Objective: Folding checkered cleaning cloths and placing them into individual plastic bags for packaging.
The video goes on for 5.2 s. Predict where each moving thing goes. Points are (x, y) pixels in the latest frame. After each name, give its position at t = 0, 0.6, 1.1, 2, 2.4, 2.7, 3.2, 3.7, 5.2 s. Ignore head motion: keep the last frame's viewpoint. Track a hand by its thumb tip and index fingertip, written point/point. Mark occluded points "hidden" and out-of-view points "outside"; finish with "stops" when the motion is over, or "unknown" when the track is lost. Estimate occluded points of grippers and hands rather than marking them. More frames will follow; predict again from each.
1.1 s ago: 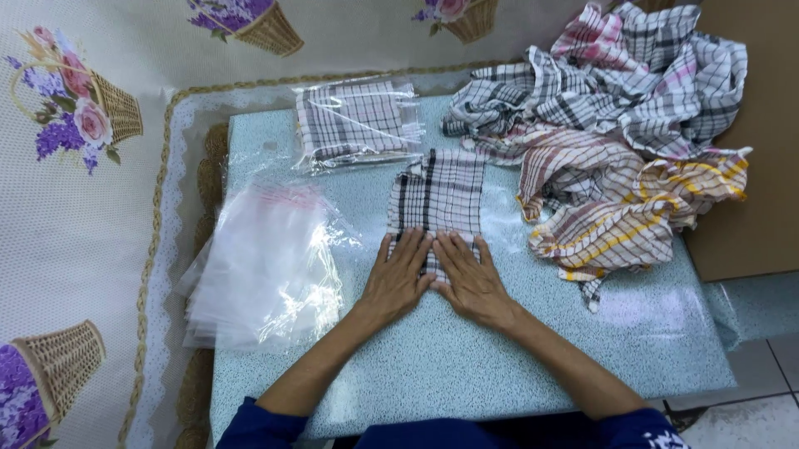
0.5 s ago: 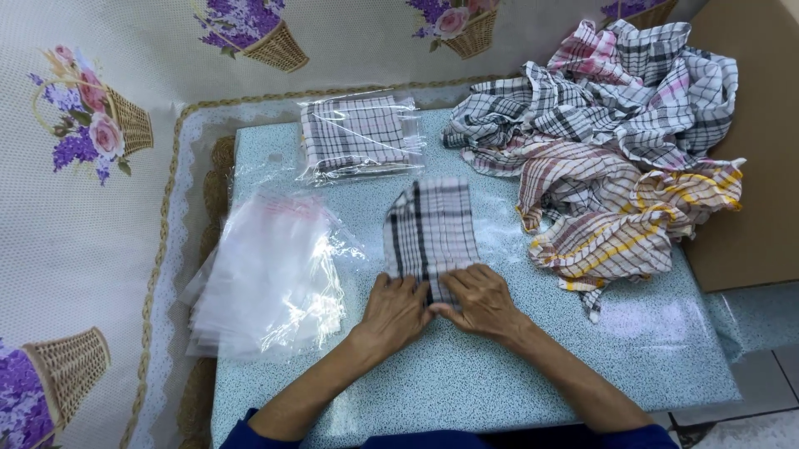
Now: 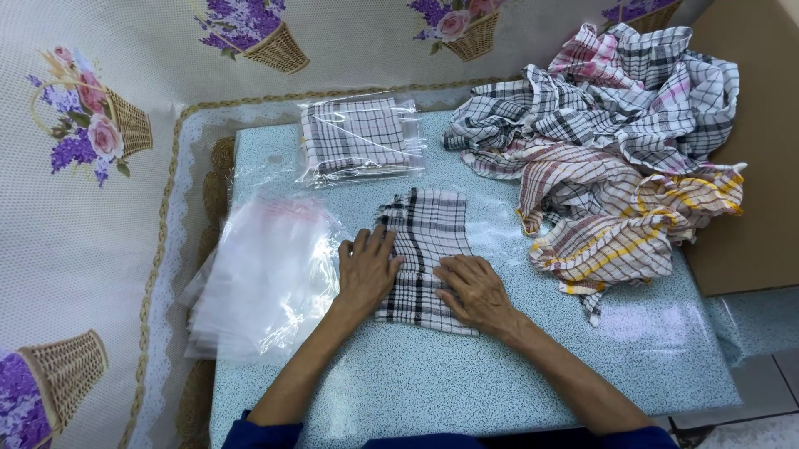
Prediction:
black and white checkered cloth: (427, 259) (426, 259) (426, 253) (428, 261) (423, 278) (424, 283) (423, 284) (422, 282) (468, 238)
left hand: (403, 255)/(394, 234) (397, 223)/(401, 200) (386, 201)/(385, 199) (401, 221)/(409, 219) (388, 282)/(397, 279) (380, 300)/(390, 300) (381, 306)/(389, 297) (421, 285)/(415, 254) (435, 253)/(436, 253)
right hand: (436, 293)/(433, 274) (451, 202)/(453, 185) (461, 195)/(456, 189) (477, 223)/(463, 211) (464, 288)/(451, 286) (470, 303)/(460, 303) (469, 307)/(462, 304) (425, 302)/(426, 261) (460, 261)/(451, 262)

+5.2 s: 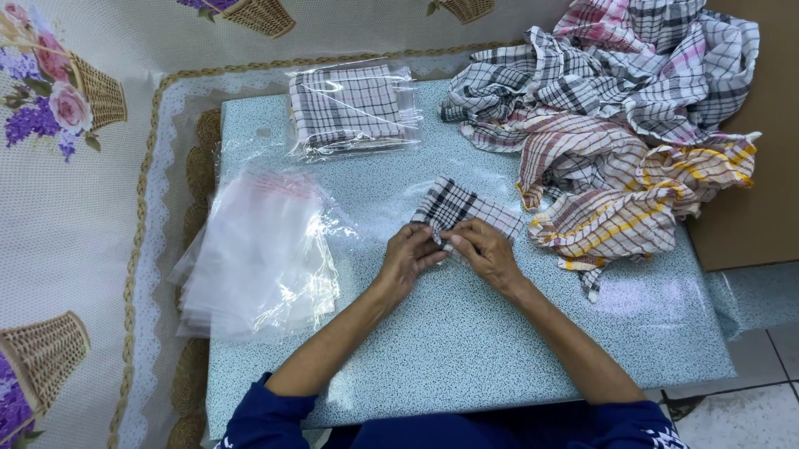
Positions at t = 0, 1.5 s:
left hand: (430, 230)/(431, 230) (439, 219)/(431, 210)

